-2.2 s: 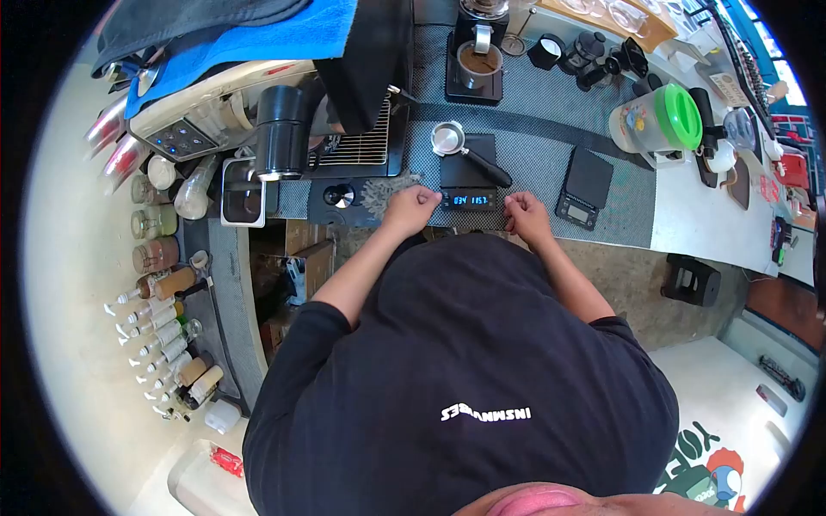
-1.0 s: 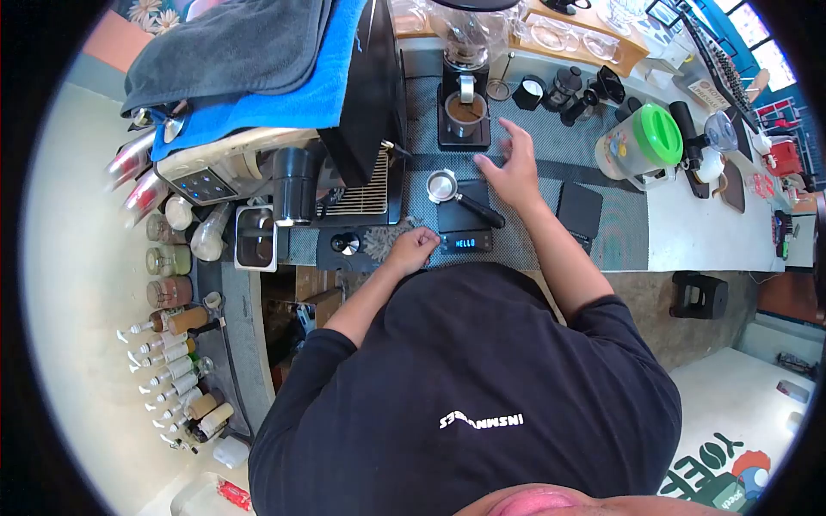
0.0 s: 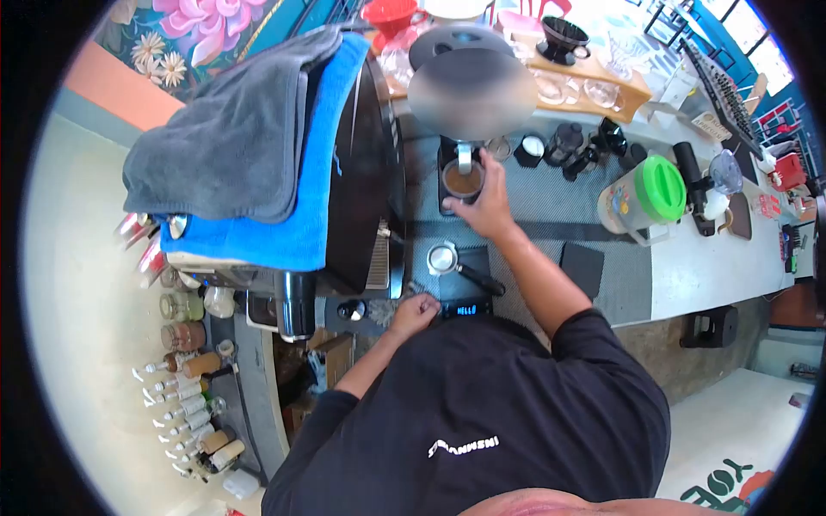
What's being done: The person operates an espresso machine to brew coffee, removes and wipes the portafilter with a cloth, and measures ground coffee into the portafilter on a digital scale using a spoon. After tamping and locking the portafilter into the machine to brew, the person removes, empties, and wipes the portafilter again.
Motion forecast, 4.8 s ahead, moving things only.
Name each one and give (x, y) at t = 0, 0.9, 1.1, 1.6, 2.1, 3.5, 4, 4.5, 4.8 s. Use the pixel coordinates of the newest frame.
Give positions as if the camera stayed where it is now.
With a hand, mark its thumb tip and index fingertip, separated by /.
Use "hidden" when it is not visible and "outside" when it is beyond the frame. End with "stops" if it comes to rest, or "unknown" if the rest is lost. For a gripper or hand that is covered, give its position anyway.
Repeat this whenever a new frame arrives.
small metal spoon: hidden (465, 183) (463, 183) (466, 180) (473, 178) (469, 178) (472, 181) (475, 189) (459, 245)
right hand: (453, 198)/(486, 151) (475, 188)/(471, 182) (474, 188)/(470, 180) (479, 184)/(476, 178) (484, 178)/(479, 176) (486, 184)/(482, 178) (489, 176)/(484, 176) (500, 182)/(493, 180) (480, 238)/(474, 236)

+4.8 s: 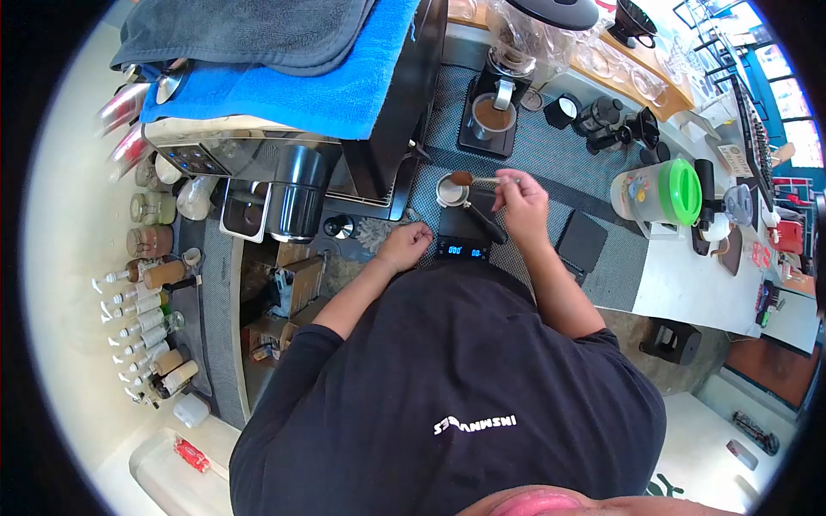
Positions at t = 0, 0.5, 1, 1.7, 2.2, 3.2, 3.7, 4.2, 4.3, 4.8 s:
small metal spoon: (478, 179) (507, 123) (510, 118) (507, 115) (512, 124) (472, 189) (467, 190) (506, 115) (501, 117) (507, 121)
right hand: (503, 178)/(496, 174) (525, 139)/(520, 129) (525, 120)/(518, 117) (518, 118)/(518, 111) (531, 121)/(524, 119) (488, 189)/(483, 184) (492, 182)/(485, 183) (522, 124)/(518, 117) (513, 123)/(510, 116) (528, 119)/(522, 118)

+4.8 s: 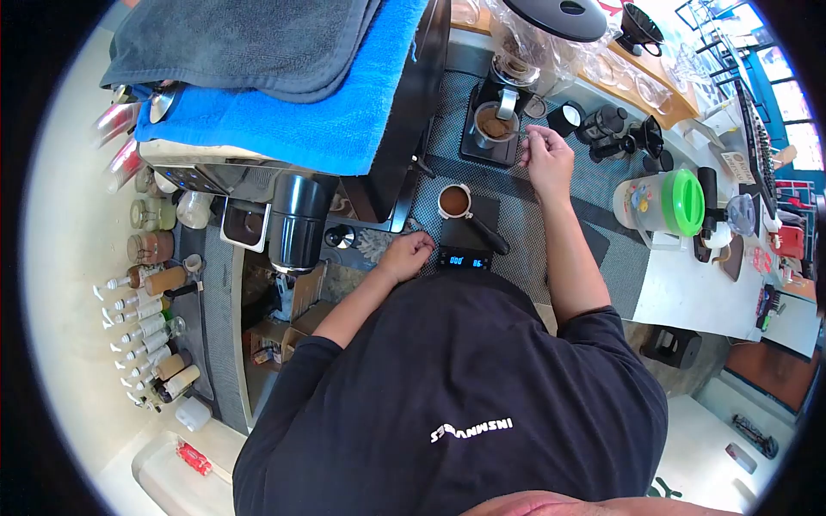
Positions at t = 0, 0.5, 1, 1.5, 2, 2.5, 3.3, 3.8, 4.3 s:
small metal spoon: (510, 132) (504, 149) (475, 199) (474, 202) (471, 203) (510, 132) (512, 131) (489, 188) (478, 200)
right hand: (532, 130)/(525, 128) (538, 153)/(529, 148) (494, 198)/(487, 196) (493, 205)/(487, 199) (496, 200)/(489, 198) (536, 142)/(530, 135) (539, 132)/(532, 129) (520, 188)/(511, 185) (500, 198)/(492, 195)

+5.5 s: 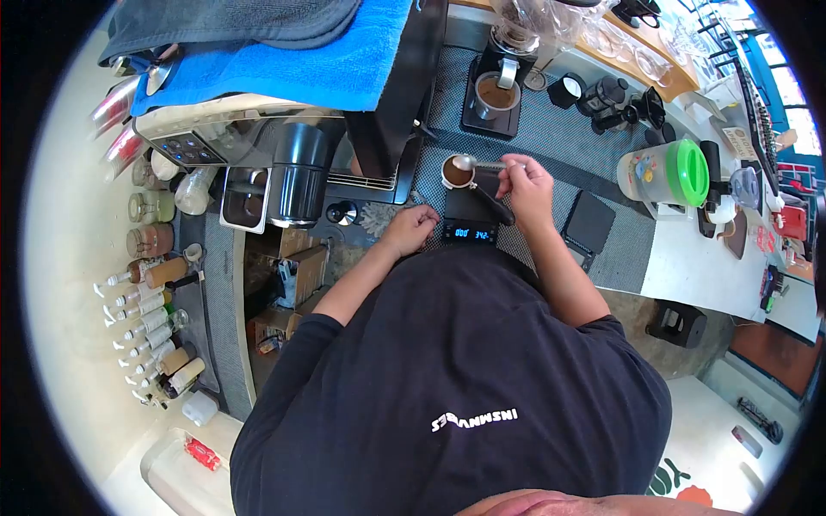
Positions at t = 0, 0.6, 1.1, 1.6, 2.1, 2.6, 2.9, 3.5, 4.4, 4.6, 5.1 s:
small metal spoon: (480, 164) (513, 100) (513, 100) (512, 124) (484, 170) (484, 169) (489, 163) (519, 90) (487, 172) (484, 175) (495, 159)
right hand: (510, 160)/(503, 158) (526, 96)/(524, 96) (537, 98)/(530, 97) (544, 126)/(534, 122) (505, 166)/(499, 164) (505, 168)/(498, 165) (517, 162)/(509, 159) (539, 102)/(535, 97) (509, 171)/(506, 167) (501, 174)/(498, 169) (522, 155)/(514, 153)

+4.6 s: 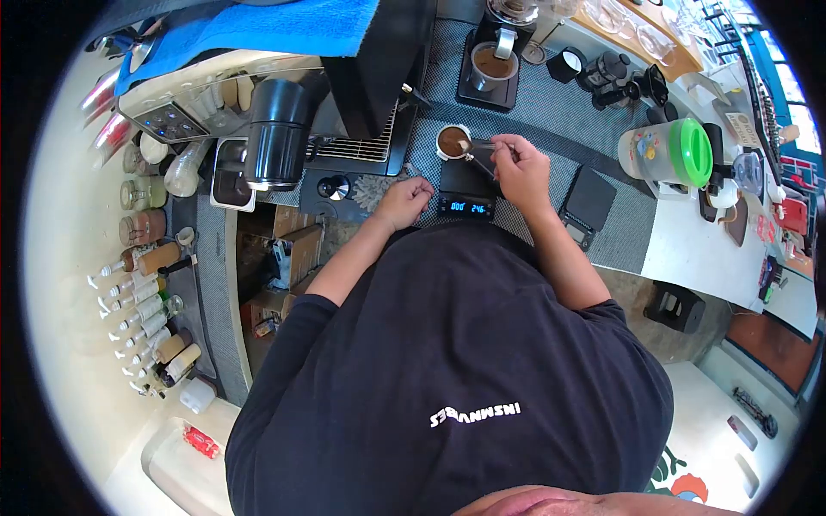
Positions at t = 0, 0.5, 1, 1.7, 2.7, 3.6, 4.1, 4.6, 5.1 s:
small metal spoon: (480, 146) (492, 128) (518, 62) (486, 139) (488, 132) (483, 139) (486, 134) (514, 93) (527, 64)
right hand: (498, 144)/(495, 140) (520, 125)/(512, 122) (543, 80)/(539, 72) (518, 137)/(508, 134) (516, 131)/(508, 129) (503, 138)/(498, 134) (512, 131)/(505, 130) (547, 97)/(537, 91) (556, 70)/(550, 66)

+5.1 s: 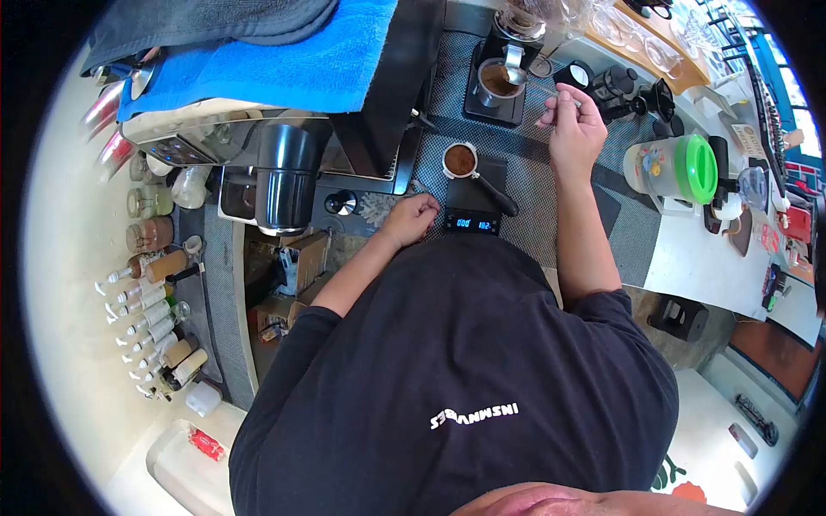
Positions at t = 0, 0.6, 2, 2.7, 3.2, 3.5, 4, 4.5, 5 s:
portafilter with black handle: (474, 174) (474, 174) (337, 247) (339, 240) (335, 244) (335, 246) (333, 246) stops
small metal spoon: (534, 84) (516, 88) hidden hidden hidden hidden hidden hidden hidden
steel tamper with black handle: (339, 203) (339, 203) (339, 203) (335, 202) (315, 232) stops
left hand: (432, 211)/(437, 211) (432, 210)/(438, 210) (338, 268)/(358, 269) (339, 261)/(345, 268) (336, 260)/(343, 270) (335, 260)/(341, 270) (334, 261)/(343, 266) (334, 259)/(341, 276) (333, 257)/(338, 275)
right hand: (563, 91)/(557, 86) (531, 96)/(531, 81) (328, 271)/(350, 267) (322, 211)/(332, 192) (307, 242)/(312, 224) (309, 244)/(314, 226) (307, 244)/(310, 226) (312, 247)/(312, 229) (311, 245)/(320, 236)

